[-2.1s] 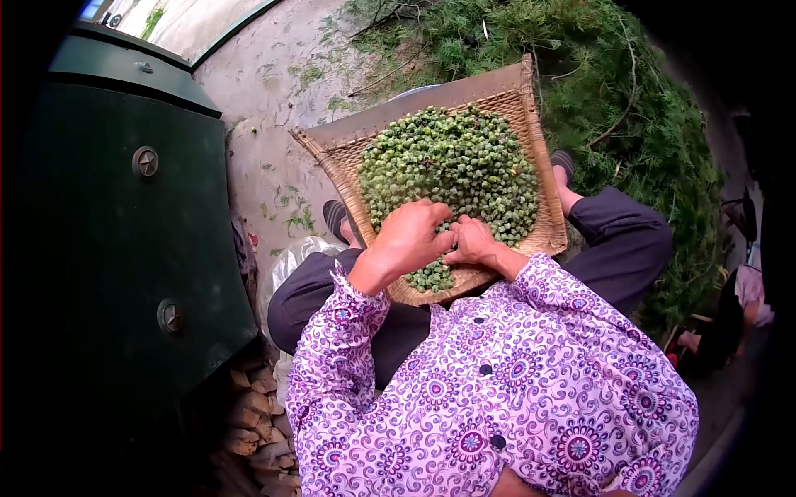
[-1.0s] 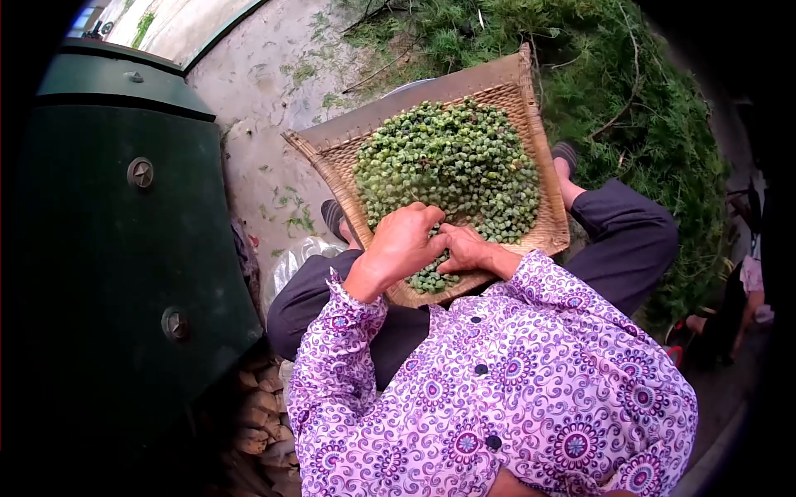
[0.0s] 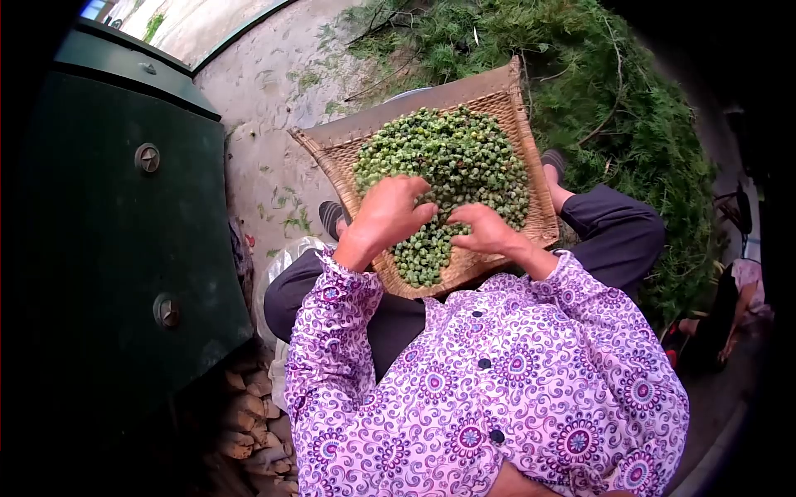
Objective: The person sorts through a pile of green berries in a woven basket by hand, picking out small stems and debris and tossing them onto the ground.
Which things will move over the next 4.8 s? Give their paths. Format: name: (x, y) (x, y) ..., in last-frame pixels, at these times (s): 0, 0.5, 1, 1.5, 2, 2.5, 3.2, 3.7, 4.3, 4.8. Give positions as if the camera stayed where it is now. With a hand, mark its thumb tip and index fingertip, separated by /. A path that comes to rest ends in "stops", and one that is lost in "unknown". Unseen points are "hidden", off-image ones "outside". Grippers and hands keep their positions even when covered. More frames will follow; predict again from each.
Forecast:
pile of green berries: (440, 178) (442, 177) (440, 180) (439, 178) (439, 181) (464, 184) (456, 179) (457, 182) (463, 179) (466, 179)
small green cypress sprig: hidden hidden hidden hidden hidden (624, 151) (642, 125) (637, 132) hidden hidden
left hand: (430, 208)/(424, 190) (428, 210)/(422, 192) (426, 211)/(418, 194) (429, 212)/(423, 194) (430, 210)/(424, 195) (475, 233)/(472, 222) (475, 229)/(466, 215) (471, 227)/(469, 226) (476, 222)/(474, 222) (478, 222)/(474, 215)
right hand: (457, 244)/(448, 221) (434, 263)/(437, 248) (517, 225)/(512, 223) (473, 198)/(470, 197) (509, 188)/(511, 189) (630, 155)/(631, 152) (647, 131)/(643, 127) (641, 134)/(630, 125) (605, 140)/(594, 137) (588, 140)/(583, 142)

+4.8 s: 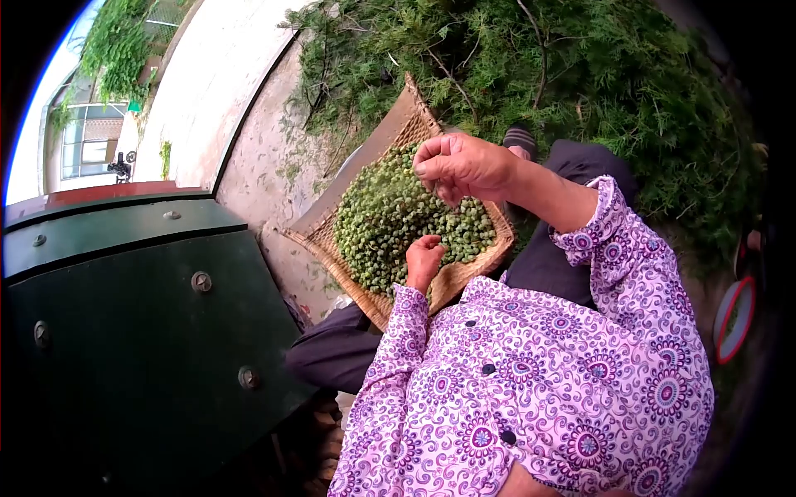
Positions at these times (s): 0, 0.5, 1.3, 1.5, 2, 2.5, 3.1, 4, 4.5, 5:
left hand: (443, 247)/(441, 239) (451, 244)/(448, 242) (450, 241)/(443, 241) (447, 242)/(441, 243) (429, 228)/(428, 218) (425, 224)/(429, 218) (462, 248)/(459, 237) (438, 240)/(441, 233) (398, 239)/(397, 230) (401, 238)/(397, 234)
right hand: (419, 168)/(420, 170) (416, 174)/(416, 178) (415, 181)/(416, 183) (415, 186)/(416, 187) (432, 239)/(428, 216) (438, 224)/(434, 217) (458, 135)/(449, 106) (426, 240)/(423, 221) (430, 239)/(421, 237) (433, 192)/(420, 194)

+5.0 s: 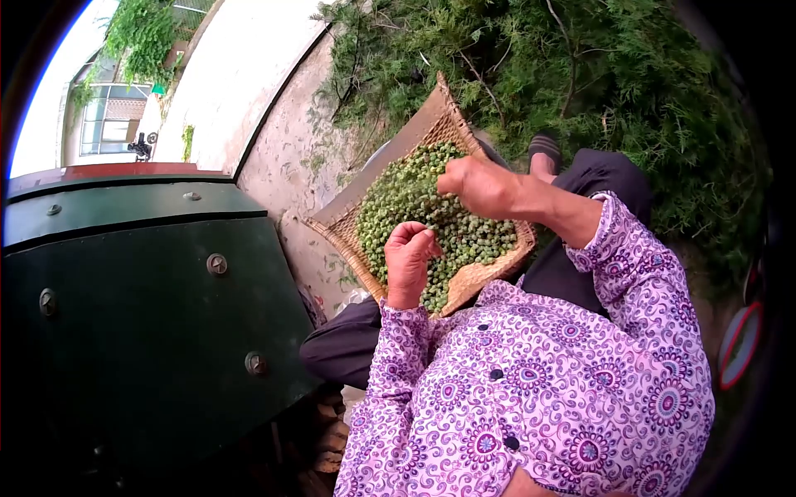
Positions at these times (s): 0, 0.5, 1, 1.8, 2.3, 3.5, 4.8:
left hand: (428, 231)/(424, 228) (430, 219)/(426, 214) (402, 224)/(397, 217) (441, 272)/(443, 270) (434, 271)/(432, 274) (423, 248)/(418, 240) (434, 287)/(427, 285)
right hand: (464, 187)/(451, 188) (446, 210)/(435, 208) (443, 182)/(433, 185) (465, 145)/(464, 128) (462, 176)/(454, 150) (450, 242)/(446, 235) (461, 243)/(458, 231)

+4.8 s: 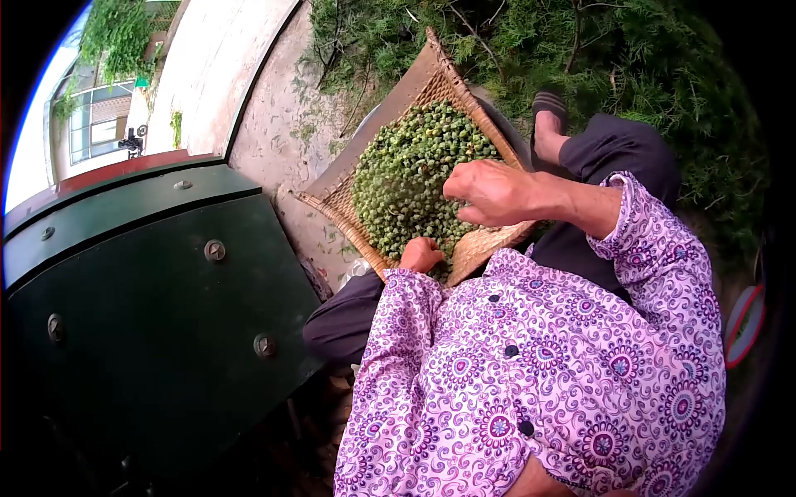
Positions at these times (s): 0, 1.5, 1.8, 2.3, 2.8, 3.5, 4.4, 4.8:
left hand: (440, 256)/(432, 254) (435, 231)/(433, 233) (312, 261)/(305, 259) (435, 250)/(436, 245) (440, 245)/(439, 244) (437, 248)/(435, 247) (444, 247)/(443, 246) (448, 233)/(449, 234)
right hand: (467, 213)/(463, 199) (459, 235)/(438, 206) (458, 222)/(445, 200) (456, 216)/(446, 196) (451, 219)/(438, 198) (458, 217)/(446, 197) (464, 217)/(450, 195) (461, 232)/(440, 223)

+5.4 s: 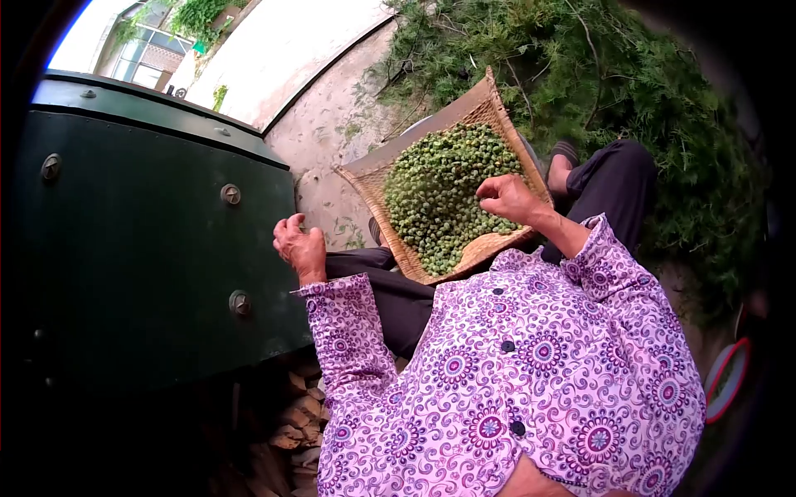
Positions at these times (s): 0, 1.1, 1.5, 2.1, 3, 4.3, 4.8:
pile of green berries: (450, 190) (463, 190) (461, 191) (469, 188) (461, 190) (445, 186) (445, 186)
green berry with stem: hidden hidden hidden hidden hidden (454, 191) (467, 181)
left hand: (312, 227)/(297, 218) (342, 151)/(347, 147) (349, 148)/(354, 144) (356, 150)/(365, 147) (376, 148)/(383, 148) (450, 197)/(451, 187) (463, 187)/(460, 185)
right hand: (485, 203)/(479, 194) (462, 254)/(464, 256) (448, 252)/(442, 252) (460, 260)/(465, 254) (518, 208)/(514, 202) (455, 190)/(455, 191) (470, 178)/(470, 176)

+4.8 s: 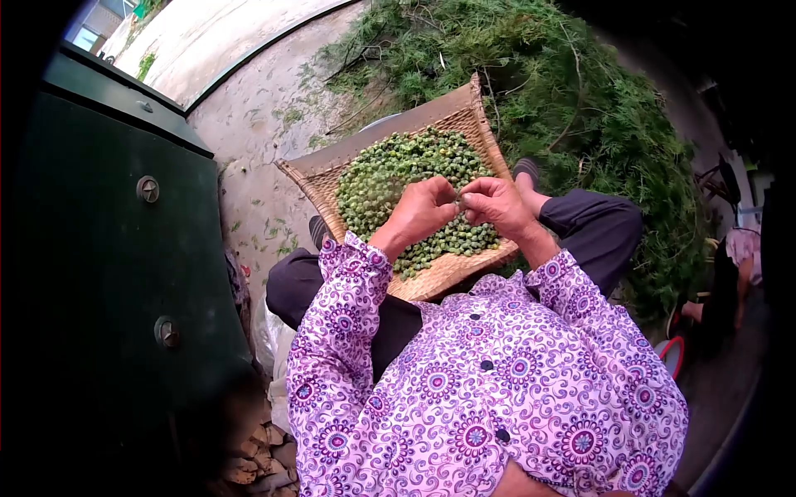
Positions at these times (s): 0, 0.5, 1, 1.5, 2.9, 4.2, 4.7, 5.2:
left hand: (453, 205)/(449, 201) (457, 220)/(458, 217) (425, 262)/(430, 249) (426, 244)/(426, 229) (442, 246)/(440, 231) (418, 179)/(417, 177) (442, 221)/(443, 202) (424, 288)/(439, 262)
right hand: (466, 197)/(459, 192) (468, 214)/(466, 214) (518, 199)/(520, 187) (489, 206)/(487, 206) (495, 234)/(496, 236) (451, 244)/(453, 246) (451, 220)/(456, 227) (517, 183)/(515, 178)

